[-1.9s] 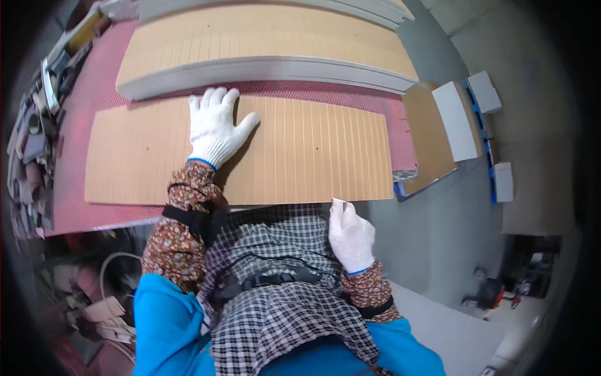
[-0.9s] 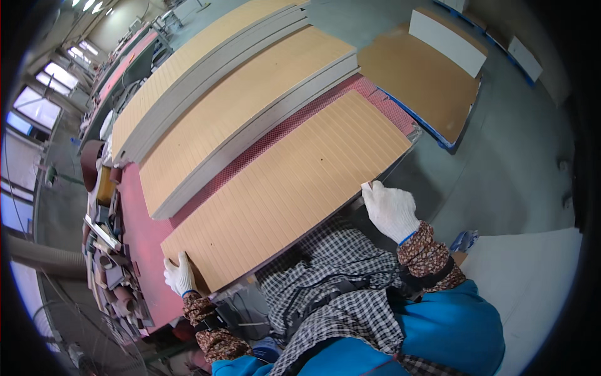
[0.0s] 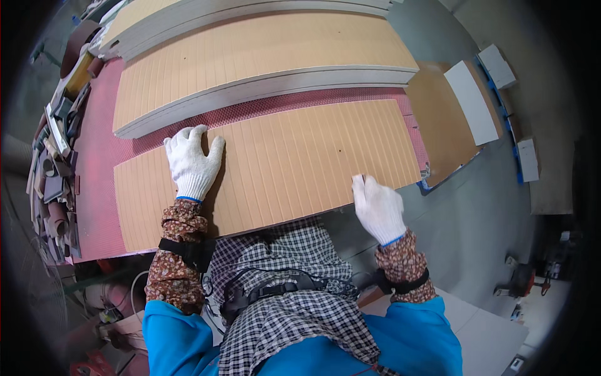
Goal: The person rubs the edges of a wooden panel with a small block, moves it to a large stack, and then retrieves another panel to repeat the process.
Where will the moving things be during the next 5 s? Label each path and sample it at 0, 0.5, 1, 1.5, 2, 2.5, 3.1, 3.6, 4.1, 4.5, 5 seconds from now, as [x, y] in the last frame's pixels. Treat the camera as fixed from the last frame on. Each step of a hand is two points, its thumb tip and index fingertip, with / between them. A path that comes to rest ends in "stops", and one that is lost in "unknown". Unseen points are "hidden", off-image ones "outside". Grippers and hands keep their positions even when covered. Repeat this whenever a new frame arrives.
tan grooved wooden panel: [270, 167] [253, 176] [248, 174] stops
small sanding block: [360, 178] [329, 85] [364, 173] [360, 199] [345, 136] [337, 101] [355, 200] [343, 151] [322, 86] [349, 175] [346, 203]
right hand: [356, 186]/[360, 183] [331, 89]/[339, 95] [360, 180]/[363, 177] [356, 205]/[362, 206] [346, 147]/[348, 140] [338, 114]/[339, 106] [350, 209]/[355, 206] [342, 163]/[344, 154] [326, 99]/[325, 88] [345, 185]/[347, 175] [342, 212]/[346, 204]

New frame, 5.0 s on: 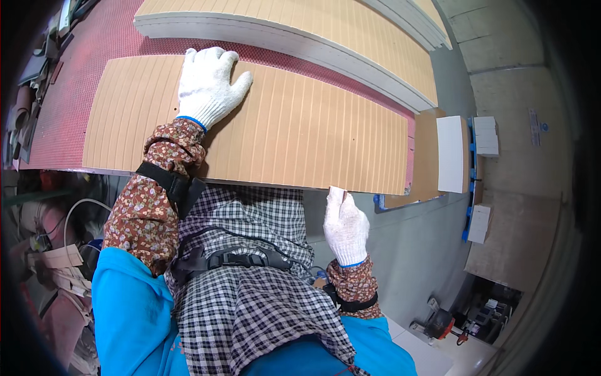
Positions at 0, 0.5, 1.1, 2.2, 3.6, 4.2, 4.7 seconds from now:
small sanding block: [337, 191] [347, 115] [347, 114] [338, 136] [324, 190] [333, 106] [333, 79]
right hand: [331, 198]/[335, 192] [345, 127]/[347, 119] [345, 129]/[348, 114] [334, 147]/[338, 136] [318, 196]/[323, 186] [332, 117]/[336, 108] [330, 92]/[334, 81]

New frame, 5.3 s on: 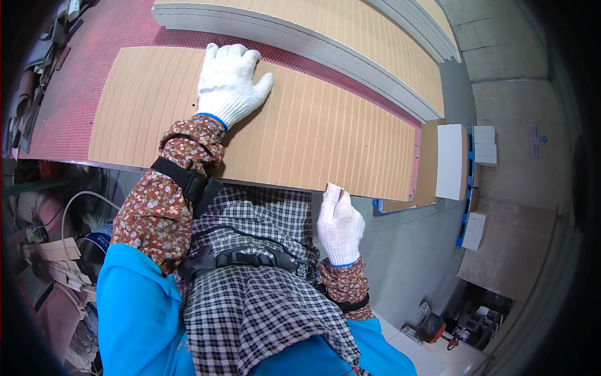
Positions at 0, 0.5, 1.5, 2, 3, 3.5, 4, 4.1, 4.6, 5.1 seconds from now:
small sanding block: [335, 187] [328, 179] [333, 130] [321, 191] [335, 66] [323, 156] [311, 189] [310, 189] [326, 103] [327, 69]
right hand: [327, 195]/[332, 187] [322, 187]/[328, 176] [331, 144]/[336, 129] [313, 198]/[320, 191] [327, 71]/[335, 77] [316, 167]/[324, 155] [303, 197]/[309, 190] [303, 197]/[309, 188] [323, 114]/[328, 106] [323, 81]/[328, 78]

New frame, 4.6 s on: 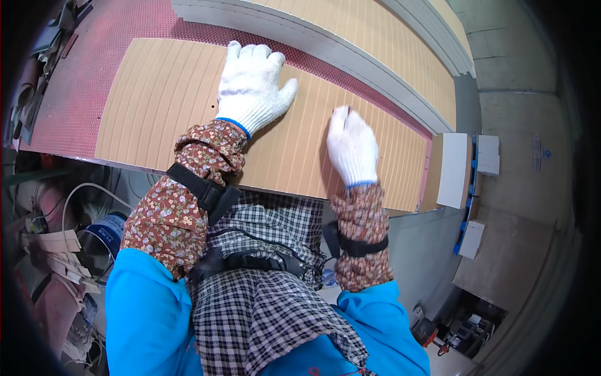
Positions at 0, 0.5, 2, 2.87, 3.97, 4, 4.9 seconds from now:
tan grooved wooden panel: [298, 130] [298, 130] [298, 130] [298, 130] [305, 126] [309, 125] [356, 146]
small sanding block: [343, 110] [345, 74] [336, 104] [318, 169] [301, 174] [304, 173] [359, 195]
left hand: [289, 79]/[276, 58] [291, 79]/[276, 61] [290, 79]/[276, 59] [287, 79]/[274, 61] [133, 90]/[111, 88] [136, 92]/[113, 89] [221, 114]/[192, 83]
right hand: [340, 121]/[344, 113] [341, 86]/[345, 83] [333, 119]/[337, 103] [313, 181]/[320, 165] [297, 182]/[301, 192] [301, 181]/[304, 192] [355, 202]/[357, 200]

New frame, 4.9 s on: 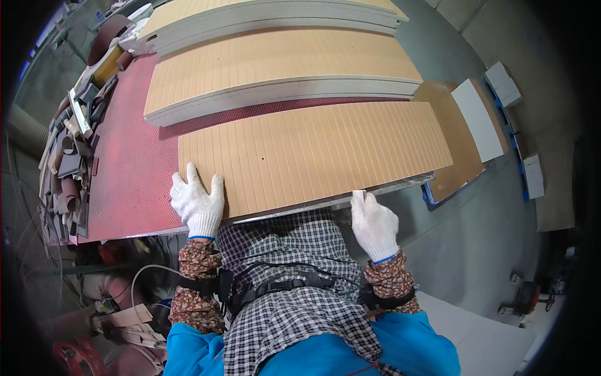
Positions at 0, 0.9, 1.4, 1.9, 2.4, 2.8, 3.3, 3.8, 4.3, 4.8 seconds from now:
small sanding block: [359, 194] [339, 115] [335, 103] [361, 188] [353, 189] [335, 116] [326, 101] [356, 191] [346, 187] [319, 98]
right hand: [355, 202]/[361, 200] [336, 119]/[346, 128] [333, 108]/[343, 115] [355, 193]/[363, 191] [351, 194]/[357, 194] [331, 124]/[339, 125] [326, 104]/[337, 113] [349, 196]/[359, 199] [339, 193]/[350, 194] [319, 105]/[328, 104]

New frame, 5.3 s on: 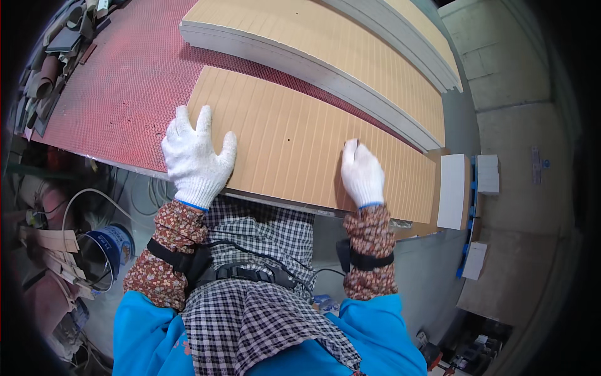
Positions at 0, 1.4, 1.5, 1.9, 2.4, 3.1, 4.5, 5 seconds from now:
small sanding block: [352, 142] [350, 113] [350, 103] [348, 123] [338, 201] [337, 164] [323, 202] [328, 167]
right hand: [350, 153]/[353, 144] [345, 117]/[350, 127] [347, 105]/[352, 115] [346, 124]/[350, 135] [333, 205]/[337, 208] [332, 169]/[336, 169] [317, 208]/[323, 201] [323, 173]/[327, 170]

